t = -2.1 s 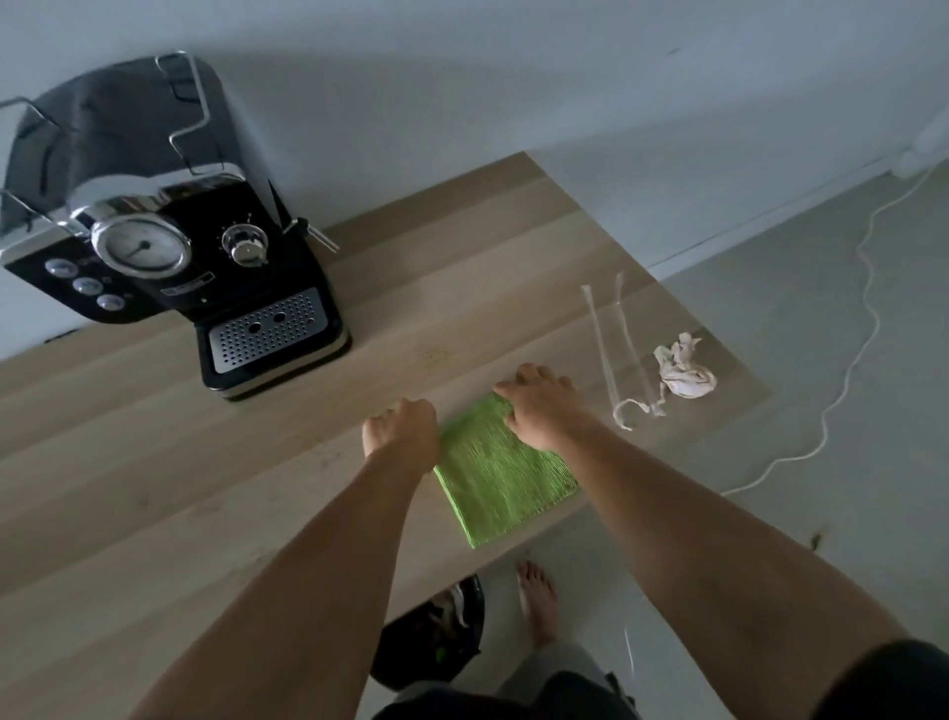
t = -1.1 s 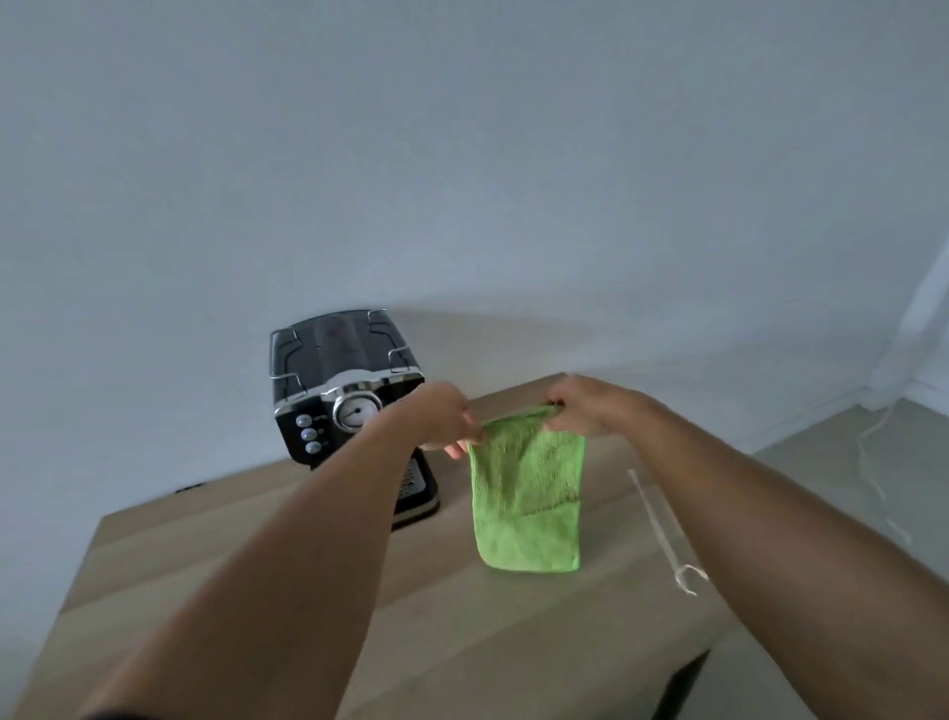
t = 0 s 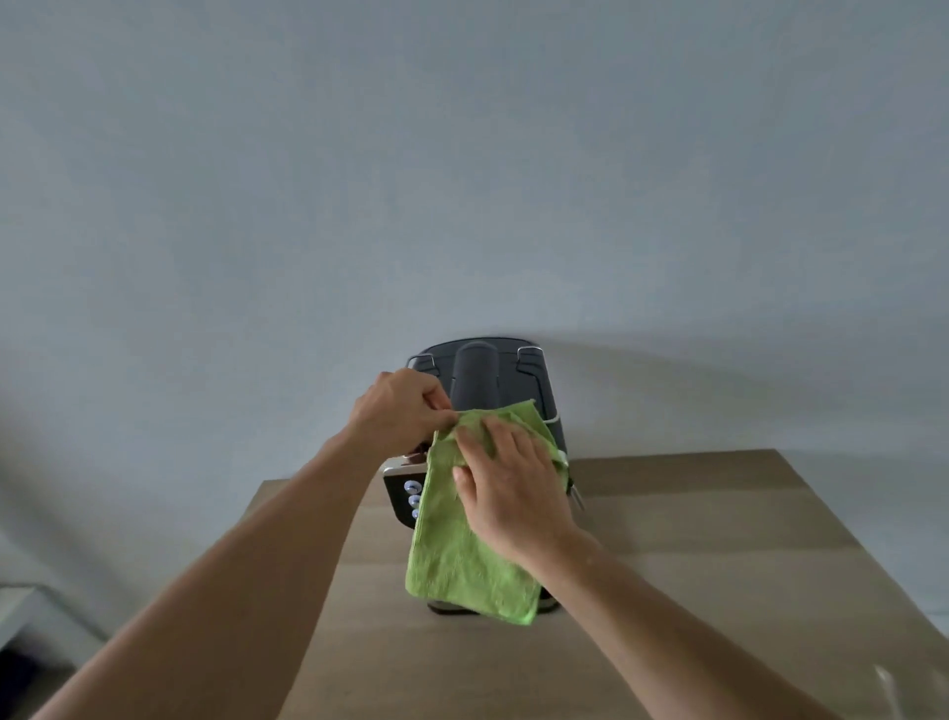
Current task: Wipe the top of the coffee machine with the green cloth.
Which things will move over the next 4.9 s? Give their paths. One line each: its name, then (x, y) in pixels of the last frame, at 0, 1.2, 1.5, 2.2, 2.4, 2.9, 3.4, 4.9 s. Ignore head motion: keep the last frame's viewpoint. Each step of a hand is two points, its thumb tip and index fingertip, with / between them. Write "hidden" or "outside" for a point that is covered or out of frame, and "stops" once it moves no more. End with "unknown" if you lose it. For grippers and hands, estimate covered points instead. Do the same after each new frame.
green cloth: (472, 527) (466, 456) (467, 451) (473, 451) (465, 450) (462, 459) (465, 461) (498, 382)
left hand: (456, 413)/(447, 416) (406, 428)/(410, 348) (408, 429)/(412, 348) (407, 431)/(414, 350) (405, 430)/(413, 349) (406, 432)/(414, 348) (404, 429)/(413, 349) (414, 431)/(412, 349)
right hand: (459, 467)/(464, 441) (428, 393)/(427, 365) (428, 391)/(422, 364) (477, 374)/(505, 353) (465, 373)/(491, 348) (411, 408)/(399, 392) (473, 387)/(496, 362) (462, 349)/(427, 360)

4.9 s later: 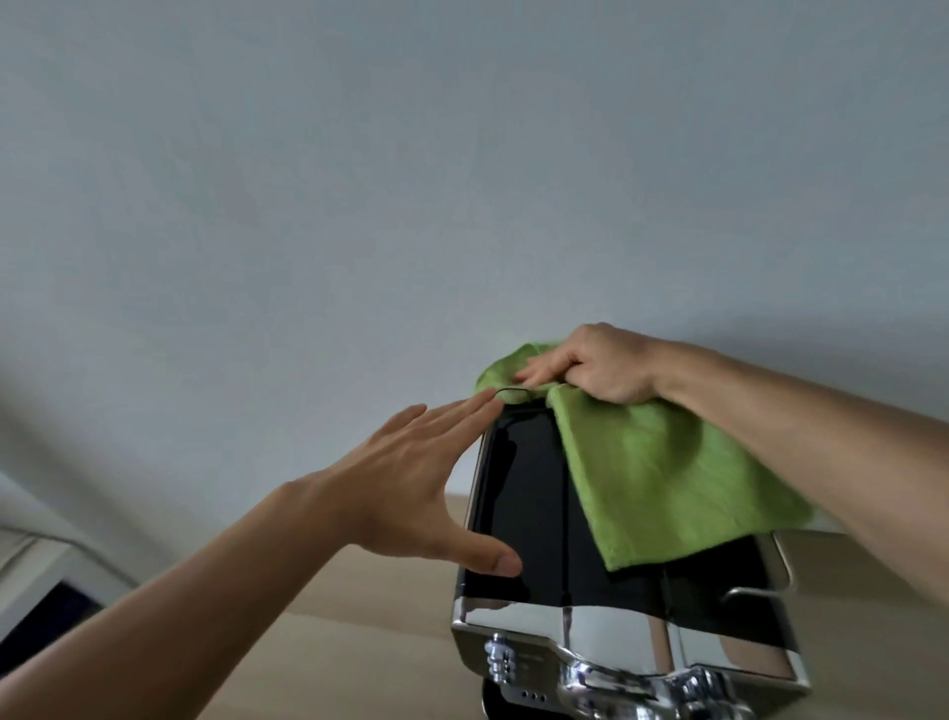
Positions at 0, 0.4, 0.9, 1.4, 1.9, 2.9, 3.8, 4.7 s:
green cloth: (645, 457) (622, 448) (643, 479) (702, 495) (711, 511) (619, 471) (641, 541) (631, 492)
right hand: (573, 377)/(520, 389) (533, 382)/(481, 397) (545, 386)/(515, 363) (652, 381)/(650, 364) (671, 392)/(674, 385) (551, 380)/(520, 361) (556, 432)/(521, 404) (552, 402)/(536, 376)

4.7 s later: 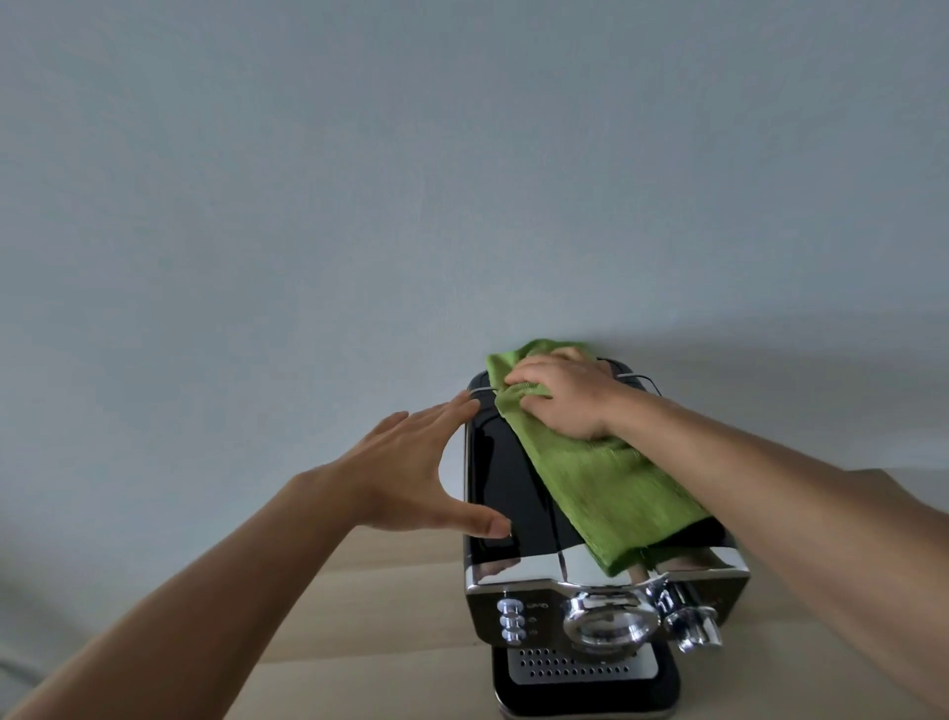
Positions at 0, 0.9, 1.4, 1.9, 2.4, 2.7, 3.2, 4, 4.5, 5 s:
green cloth: (596, 463) (615, 523) (630, 507) (637, 528) (637, 481) (629, 524) (640, 535) (603, 635) (559, 618) (603, 657)
right hand: (518, 398)/(501, 380) (498, 457)/(462, 432) (531, 432)/(499, 409) (555, 465)/(506, 470) (552, 404)/(524, 392) (534, 457)/(495, 469) (551, 476)/(508, 484) (557, 581)/(540, 553) (474, 609)/(457, 577) (559, 525)/(549, 461)

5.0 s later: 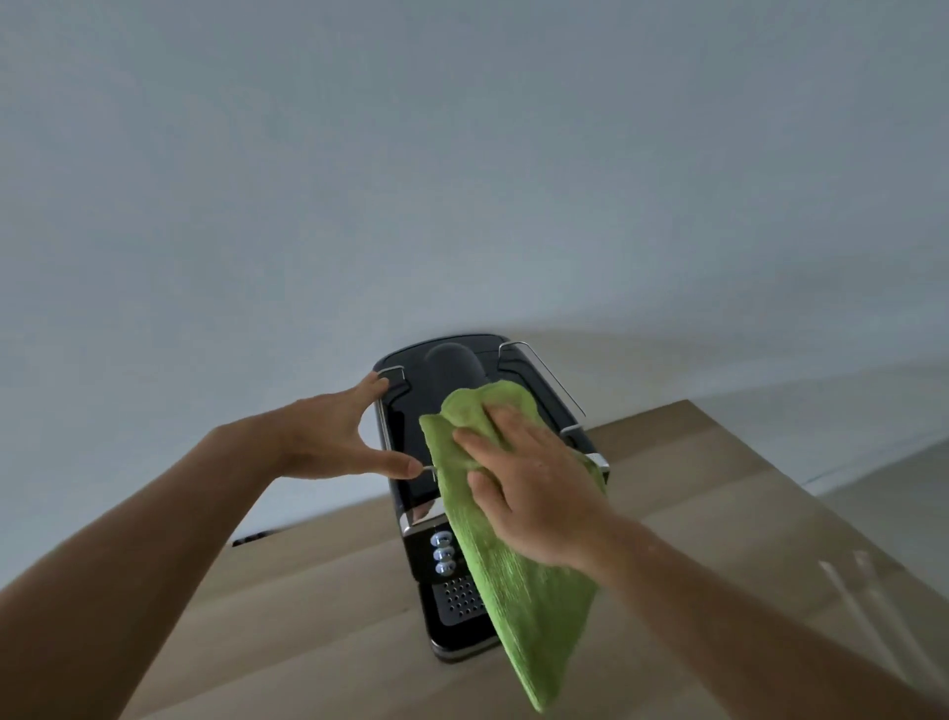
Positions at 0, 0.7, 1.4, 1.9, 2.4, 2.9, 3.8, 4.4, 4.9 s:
green cloth: (516, 549) (554, 532) (532, 511) (532, 507) (545, 499) (524, 475) (525, 409) (528, 486) (525, 540)
right hand: (470, 458)/(456, 413) (570, 449)/(558, 418) (532, 498)/(524, 460) (514, 417)/(526, 418) (526, 404)/(521, 395) (456, 383)/(474, 352) (461, 334)/(462, 331) (445, 412)/(433, 373) (460, 451)/(443, 416)

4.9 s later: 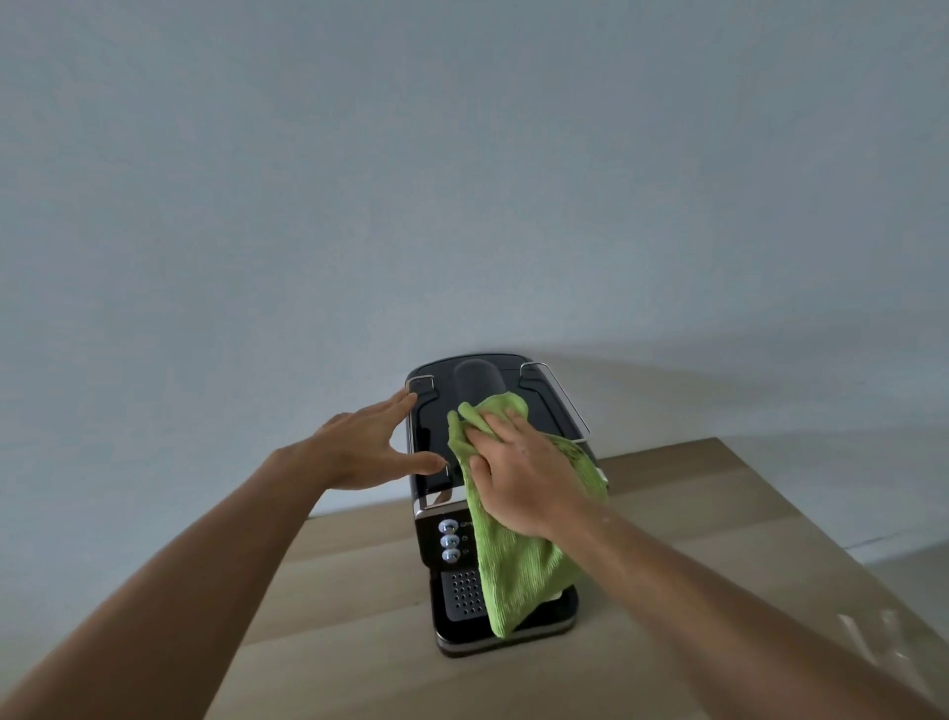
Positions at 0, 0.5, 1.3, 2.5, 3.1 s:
green cloth: (522, 534) (534, 581) outside outside outside
left hand: (444, 462)/(417, 388) (474, 436)/(452, 489) (669, 637)/(683, 649) outside/(620, 719) outside/(581, 683)
right hand: (472, 451)/(462, 420) (501, 499)/(495, 432) (745, 653)/(694, 597) outside outside/(688, 713)

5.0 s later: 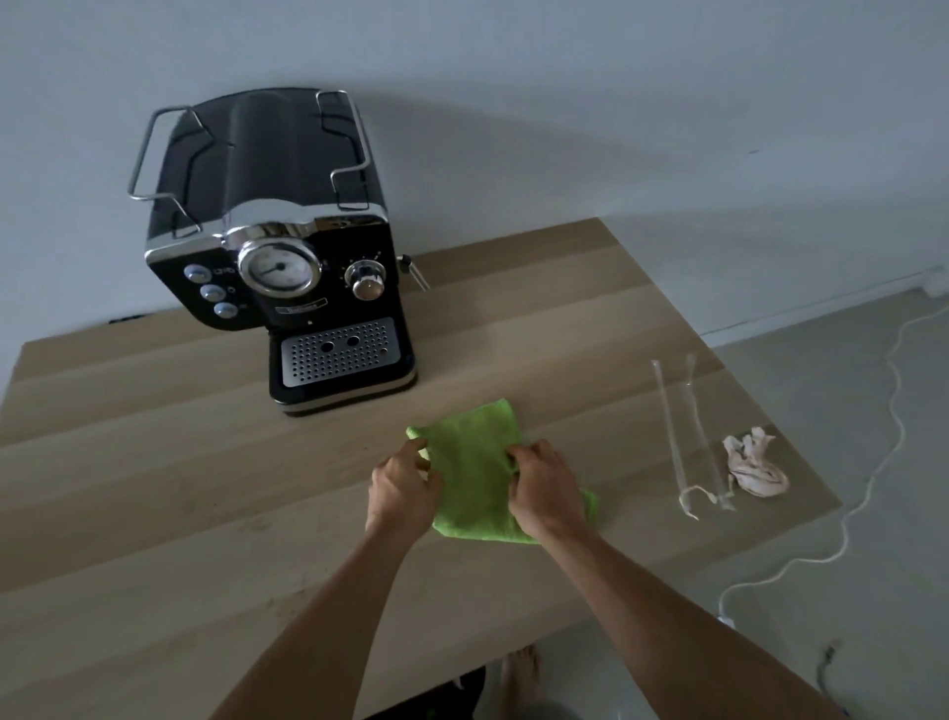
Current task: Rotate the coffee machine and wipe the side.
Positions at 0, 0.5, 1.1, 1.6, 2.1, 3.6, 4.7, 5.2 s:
green cloth: (479, 475) (528, 484) (528, 484) (528, 484) (528, 484) (528, 484) (553, 485) (466, 257)
black and chrome coffee machine: (289, 249) (289, 249) (356, 240) (333, 252) (340, 255) (347, 252) stops
left hand: (434, 475)/(427, 442) (440, 285)/(430, 309) (364, 191)/(339, 166) (415, 185)/(313, 166) (385, 226)/(304, 173) (291, 266)/(272, 180) (420, 180)/(379, 126) (422, 178)/(377, 128)
right hand: (520, 469)/(510, 445) (518, 360)/(532, 334) (411, 160)/(405, 196) (412, 105)/(404, 130) (419, 119)/(415, 103) (418, 135)/(427, 138) (485, 442)/(477, 442) (500, 154)/(478, 147)

